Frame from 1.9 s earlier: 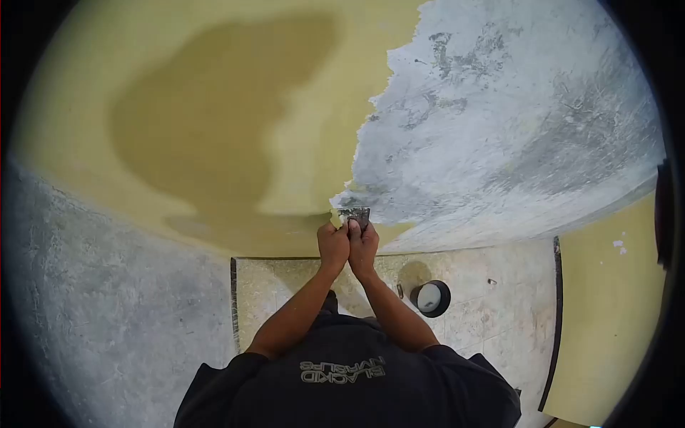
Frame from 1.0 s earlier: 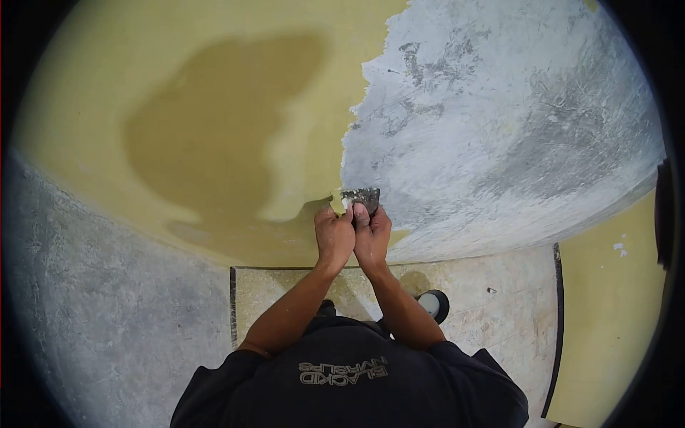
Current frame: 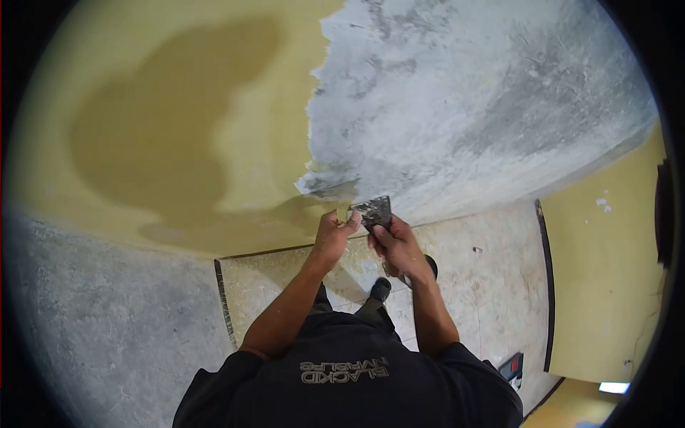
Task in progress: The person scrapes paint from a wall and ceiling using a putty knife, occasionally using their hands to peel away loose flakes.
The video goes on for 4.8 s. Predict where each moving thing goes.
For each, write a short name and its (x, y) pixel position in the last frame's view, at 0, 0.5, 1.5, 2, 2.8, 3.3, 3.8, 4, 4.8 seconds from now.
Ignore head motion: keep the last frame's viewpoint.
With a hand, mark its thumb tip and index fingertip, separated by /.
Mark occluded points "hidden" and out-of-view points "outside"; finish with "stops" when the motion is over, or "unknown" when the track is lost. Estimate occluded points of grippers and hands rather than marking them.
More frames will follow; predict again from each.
putty knife with wooden handle: (375, 218) (404, 259) (319, 192) (318, 188) (317, 188) (317, 189) (318, 191) (316, 175) (318, 186)
left hand: (357, 211)/(364, 220) (382, 246)/(373, 233) (308, 197)/(323, 202) (309, 189)/(317, 204) (308, 190)/(319, 201) (309, 190)/(319, 200) (310, 191)/(318, 199) (307, 182)/(315, 193) (308, 189)/(321, 202)
right hand: (376, 226)/(372, 228) (407, 258)/(403, 268) (319, 193)/(321, 195) (318, 189)/(317, 195) (319, 191)/(317, 196) (318, 190)/(314, 194) (320, 190)/(316, 192) (318, 181)/(315, 183) (320, 192)/(321, 193)

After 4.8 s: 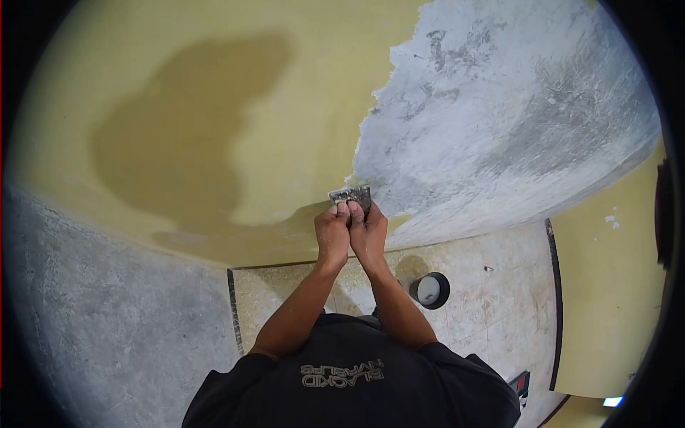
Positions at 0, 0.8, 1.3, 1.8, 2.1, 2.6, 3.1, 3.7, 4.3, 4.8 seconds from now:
putty knife with wooden handle: (352, 200) (350, 204) (347, 199) (352, 197) (352, 195) (343, 190) (351, 193) (351, 194) (395, 264) (426, 284)
left hand: (342, 202)/(355, 216) (341, 204)/(350, 217) (340, 203)/(350, 216) (342, 205)/(349, 210) (346, 206)/(356, 211) (339, 198)/(347, 203) (344, 197)/(358, 203) (341, 201)/(354, 207) (381, 249)/(385, 253) (398, 264)/(394, 261)
right hand: (355, 206)/(355, 207) (352, 205)/(352, 208) (352, 205)/(351, 206) (354, 203)/(356, 202) (359, 203)/(362, 206) (348, 199)/(353, 195) (357, 199)/(365, 200) (355, 204)/(364, 202) (395, 285)/(392, 275) (437, 301)/(435, 291)

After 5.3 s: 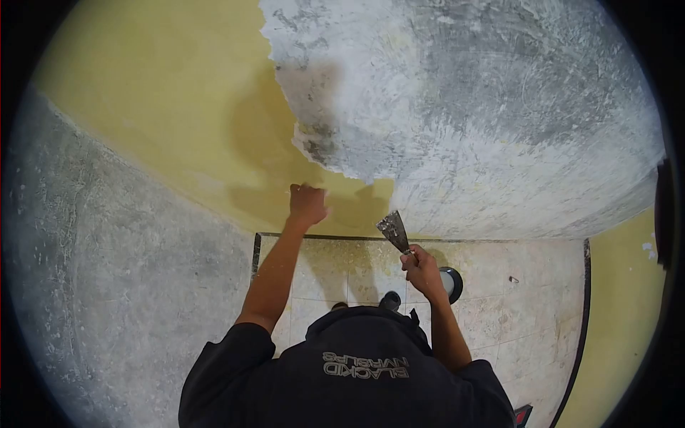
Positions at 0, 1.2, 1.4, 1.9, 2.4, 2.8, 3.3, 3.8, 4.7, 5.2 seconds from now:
putty knife with wooden handle: (400, 240) (361, 230) (363, 219) (345, 199) (331, 178) (337, 183) (338, 179) (366, 187) (404, 183) (397, 191)
left hand: (342, 199)/(338, 190) (354, 228)/(362, 234) (353, 208)/(363, 216) (341, 191)/(343, 199) (331, 176)/(331, 184) (336, 182)/(337, 190) (335, 178)/(333, 184) (365, 195)/(369, 201) (343, 196)/(351, 197) (355, 190)/(363, 194)
right hand: (403, 259)/(406, 252) (362, 249)/(369, 237) (362, 234)/(365, 229) (345, 198)/(339, 204) (332, 177)/(328, 179) (337, 183)/(335, 184) (340, 182)/(337, 185) (367, 208)/(375, 189) (406, 192)/(408, 189) (398, 196)/(406, 204)

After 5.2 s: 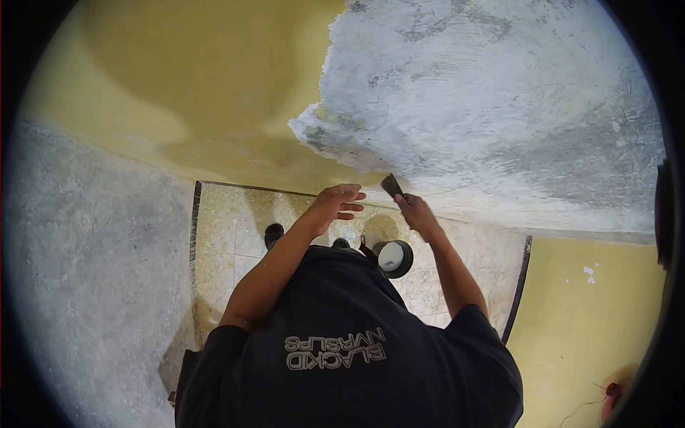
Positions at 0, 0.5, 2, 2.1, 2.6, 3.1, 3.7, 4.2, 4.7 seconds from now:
putty knife with wooden handle: (395, 189) (408, 202) (403, 188) (402, 186) (407, 187) (405, 185) (402, 182) (405, 195) (383, 188)
left hand: (355, 190)/(357, 189) (401, 209)/(402, 203) (317, 93)/(330, 45) stops
right hand: (397, 198)/(401, 205) (408, 207)/(404, 207) (408, 194)/(414, 195) stops

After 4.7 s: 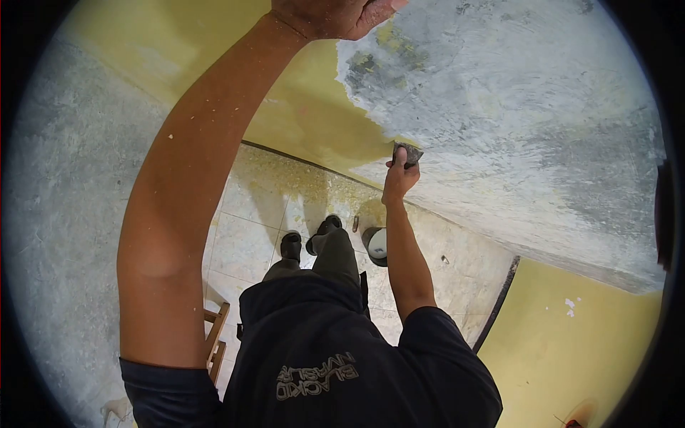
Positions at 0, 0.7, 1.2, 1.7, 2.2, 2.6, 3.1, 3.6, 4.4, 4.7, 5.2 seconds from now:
putty knife with wooden handle: (406, 157) (408, 154) (394, 187) (393, 163) (394, 155) (393, 156) (396, 154) stops
left hand: outside outside (412, 32)/outside (391, 157)/(387, 166) (390, 151)/(385, 159) (386, 151)/(384, 158) (389, 151)/(386, 158) (394, 147)/(389, 156) (394, 155)/(393, 163) stops
right hand: (404, 149)/(399, 154) (407, 144)/(398, 150) (401, 180)/(391, 178) (397, 163)/(388, 161) (395, 155)/(386, 154) (393, 154)/(385, 156) (397, 153)/(388, 156) (398, 151)/(388, 157) (405, 159)/(397, 161) (405, 154)/(398, 159) (400, 156)/(390, 160)

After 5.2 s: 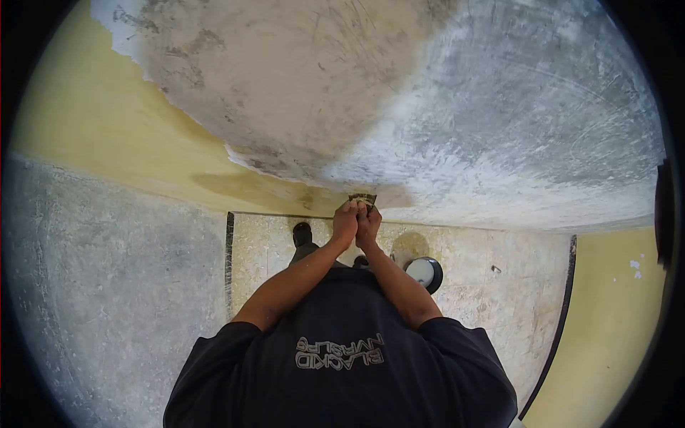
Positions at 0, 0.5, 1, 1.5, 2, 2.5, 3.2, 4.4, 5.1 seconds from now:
left hand: (354, 203)/(359, 208) (341, 202)/(342, 209) (343, 201)/(342, 206) (346, 199)/(344, 206) (347, 198)/(343, 205) (354, 201)/(354, 207) (353, 199)/(352, 207) (360, 198)/(363, 209) (367, 205)/(370, 206)
right hand: (361, 203)/(357, 208) (347, 203)/(340, 213) (349, 201)/(342, 213) (351, 198)/(344, 211) (354, 197)/(344, 209) (359, 202)/(355, 215) (358, 202)/(355, 216) (368, 201)/(367, 210) (371, 204)/(372, 211)

